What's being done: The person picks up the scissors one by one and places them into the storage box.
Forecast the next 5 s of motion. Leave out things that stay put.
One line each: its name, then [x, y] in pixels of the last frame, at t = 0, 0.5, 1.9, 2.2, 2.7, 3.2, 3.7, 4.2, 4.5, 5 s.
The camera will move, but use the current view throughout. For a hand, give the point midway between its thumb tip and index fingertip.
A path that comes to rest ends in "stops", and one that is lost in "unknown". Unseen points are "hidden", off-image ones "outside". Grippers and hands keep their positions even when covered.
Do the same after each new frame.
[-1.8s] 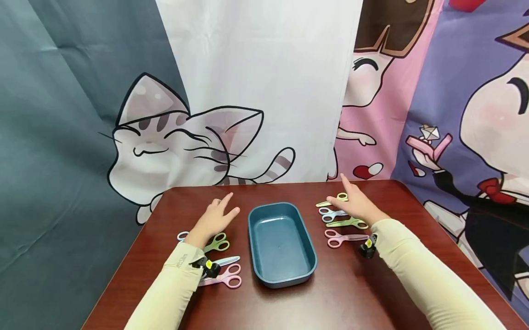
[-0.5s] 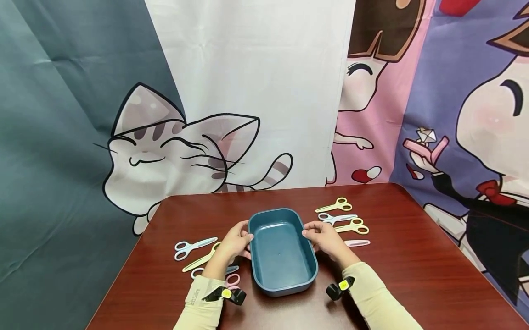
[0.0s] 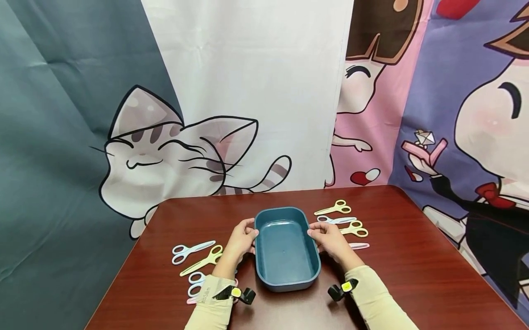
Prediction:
pink scissors: [350, 246] [350, 246] [342, 241] [338, 237] [329, 238] [313, 240] [299, 245] [291, 251] [287, 257] [286, 268]
right hand: [307, 232] [320, 224] [343, 245] [338, 240] [330, 240] [314, 244] [298, 248] [289, 254] [287, 258] [288, 269]

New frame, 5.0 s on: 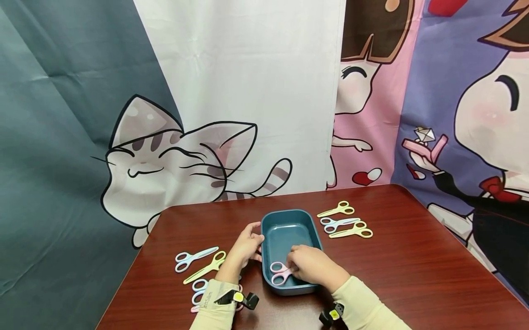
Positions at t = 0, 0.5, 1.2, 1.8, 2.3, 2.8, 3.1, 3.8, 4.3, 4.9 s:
light green scissors: [354, 231] [354, 231] [354, 231] [354, 231] [354, 231] [354, 231] [346, 231] [345, 231] [335, 227] [318, 227]
right hand: [291, 273] [293, 276] [293, 277] [293, 244] [330, 223] [340, 232] [342, 236] [339, 233] [328, 227] [313, 230]

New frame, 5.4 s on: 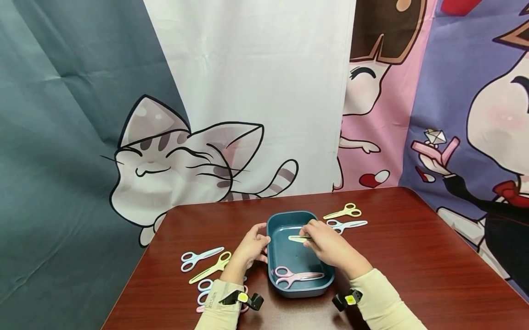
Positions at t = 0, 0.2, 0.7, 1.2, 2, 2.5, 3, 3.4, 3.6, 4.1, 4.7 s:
light green scissors: [312, 239] [306, 242] [300, 252] [299, 260] [299, 263] stops
right hand: [302, 243] [296, 245] [289, 253] [289, 261] [290, 266] [289, 268] [291, 246] [317, 222] [333, 220] [344, 225] [346, 228]

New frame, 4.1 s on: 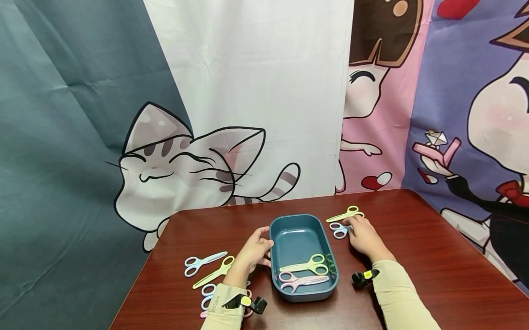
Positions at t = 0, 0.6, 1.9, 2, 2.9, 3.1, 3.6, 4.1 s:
light blue scissors: [347, 229] [348, 229] [335, 218] [329, 217] [295, 229] [294, 233] [295, 239] [295, 244]
right hand: [347, 228] [349, 230] [334, 219] [329, 218] [294, 230] [292, 234] [292, 241] [294, 247]

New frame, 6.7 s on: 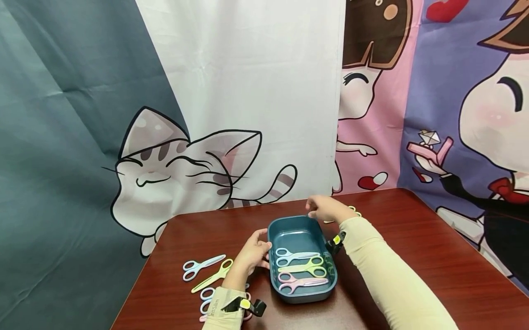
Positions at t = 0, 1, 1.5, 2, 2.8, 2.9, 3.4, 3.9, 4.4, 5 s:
light green scissors: [346, 214] [341, 217] [341, 217] [340, 215] [315, 206] [312, 207] [296, 220] [293, 230] [296, 236] [296, 241]
right hand: [309, 214] [336, 220] [337, 220] [337, 216] [310, 208] [306, 209] [289, 223] [286, 233] [290, 240] [290, 246]

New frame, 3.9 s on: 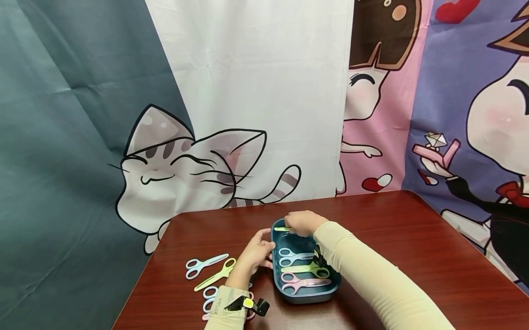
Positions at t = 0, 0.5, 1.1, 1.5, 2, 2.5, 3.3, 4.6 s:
light green scissors: [297, 230] [299, 236] [300, 242] stops
left hand: [272, 238] [272, 238] [272, 238] [272, 238] [272, 238] [272, 238] [272, 238] [210, 258]
right hand: [289, 233] [293, 241] [293, 246] [294, 248] [294, 250] [295, 217] [324, 234] [325, 239]

